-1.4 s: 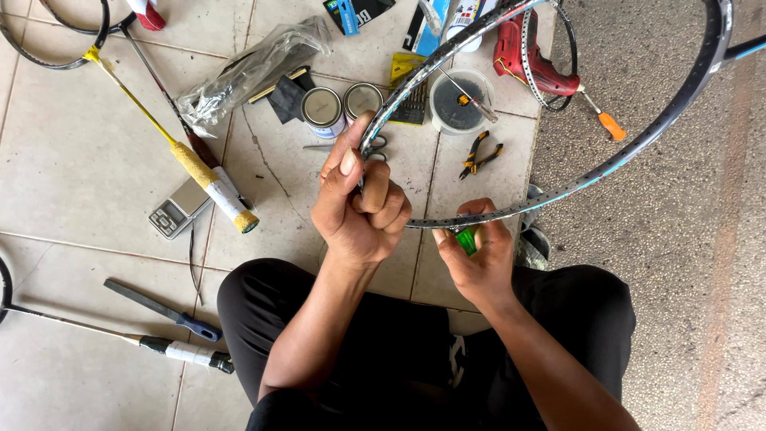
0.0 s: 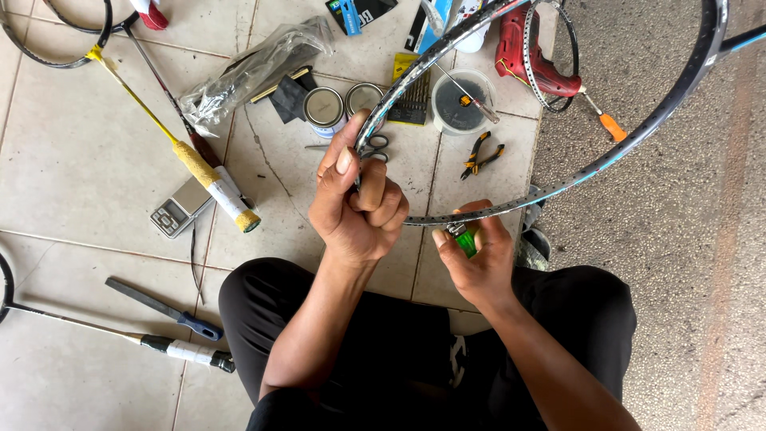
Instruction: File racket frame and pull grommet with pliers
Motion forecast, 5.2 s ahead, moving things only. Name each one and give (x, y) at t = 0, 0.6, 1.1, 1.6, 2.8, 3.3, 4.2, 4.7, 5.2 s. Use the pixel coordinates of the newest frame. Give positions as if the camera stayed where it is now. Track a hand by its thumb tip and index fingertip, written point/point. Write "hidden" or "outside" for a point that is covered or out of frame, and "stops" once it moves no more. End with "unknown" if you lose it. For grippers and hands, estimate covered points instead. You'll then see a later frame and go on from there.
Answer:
black and blue unstrung badminton racket: (565, 187) (562, 185) (541, 179) (465, 152) (546, 231) (676, 391) outside outside outside
green lighter: (464, 241) (464, 240) (452, 225) (422, 199) (425, 192) stops
yellow and black pliers: (478, 159) (478, 159) (478, 159) (478, 159) (574, 256) outside outside outside outside
left hand: (351, 164)/(359, 112) (350, 164)/(357, 113) (330, 156)/(336, 104) (285, 126)/(290, 83) (376, 116)/(398, 104) (616, 290)/(607, 221) (676, 417)/(648, 356) (668, 404)/(658, 367) (625, 377)/(630, 361)
right hand: (443, 229)/(458, 220) (441, 231)/(458, 220) (433, 220)/(453, 204) (420, 210)/(426, 187) (540, 244)/(540, 214) (752, 427)/outside outside outside outside

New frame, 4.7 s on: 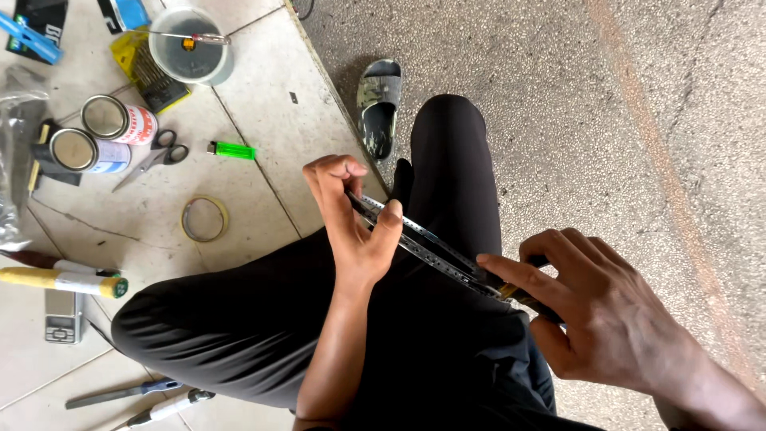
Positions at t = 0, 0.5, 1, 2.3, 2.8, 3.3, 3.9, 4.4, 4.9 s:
black and blue unstrung badminton racket: (433, 249) (425, 249) (470, 201) (462, 223) stops
yellow and black pliers: (515, 291) (512, 276) (554, 249) (503, 251) (494, 259) (510, 253) (506, 248) (504, 250) (474, 258)
left hand: (393, 203)/(366, 179) (353, 207)/(350, 189) (438, 296)/(445, 273) (458, 319)/(456, 291) (462, 317)/(460, 289) stops
right hand: (544, 299)/(483, 257) (483, 282)/(487, 248) (524, 256)/(528, 223) (523, 267)/(485, 253) (523, 267)/(484, 254) (536, 268)/(504, 243) (540, 275)/(480, 248) (536, 280)/(484, 250) (532, 269)/(496, 261)

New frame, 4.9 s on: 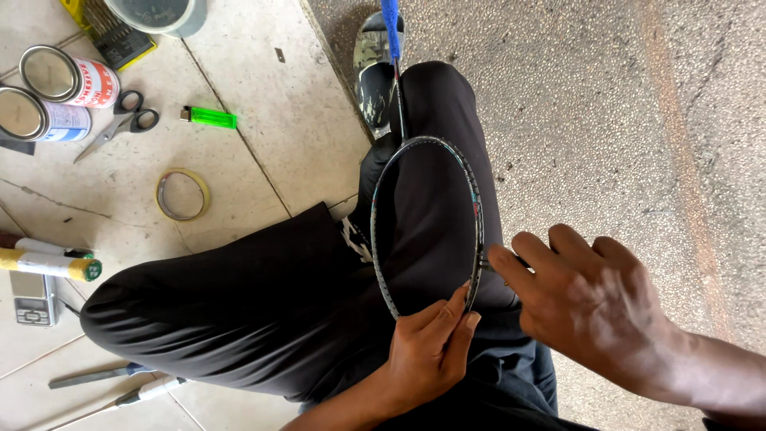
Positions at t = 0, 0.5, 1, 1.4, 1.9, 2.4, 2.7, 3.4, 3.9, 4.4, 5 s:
yellow and black pliers: (492, 262) (507, 269) (543, 259) (513, 274) (514, 273) (516, 271) (516, 270) (523, 263) (515, 268) (516, 269) (508, 275)
right hand: (554, 271)/(514, 260) (550, 266)/(498, 254) (590, 265)/(545, 234) (551, 276)/(507, 241) (551, 285)/(508, 227) (555, 293)/(511, 223) (555, 298)/(514, 218) (569, 274)/(527, 233) (568, 291)/(511, 227) (569, 299)/(512, 225) (560, 272)/(511, 249)

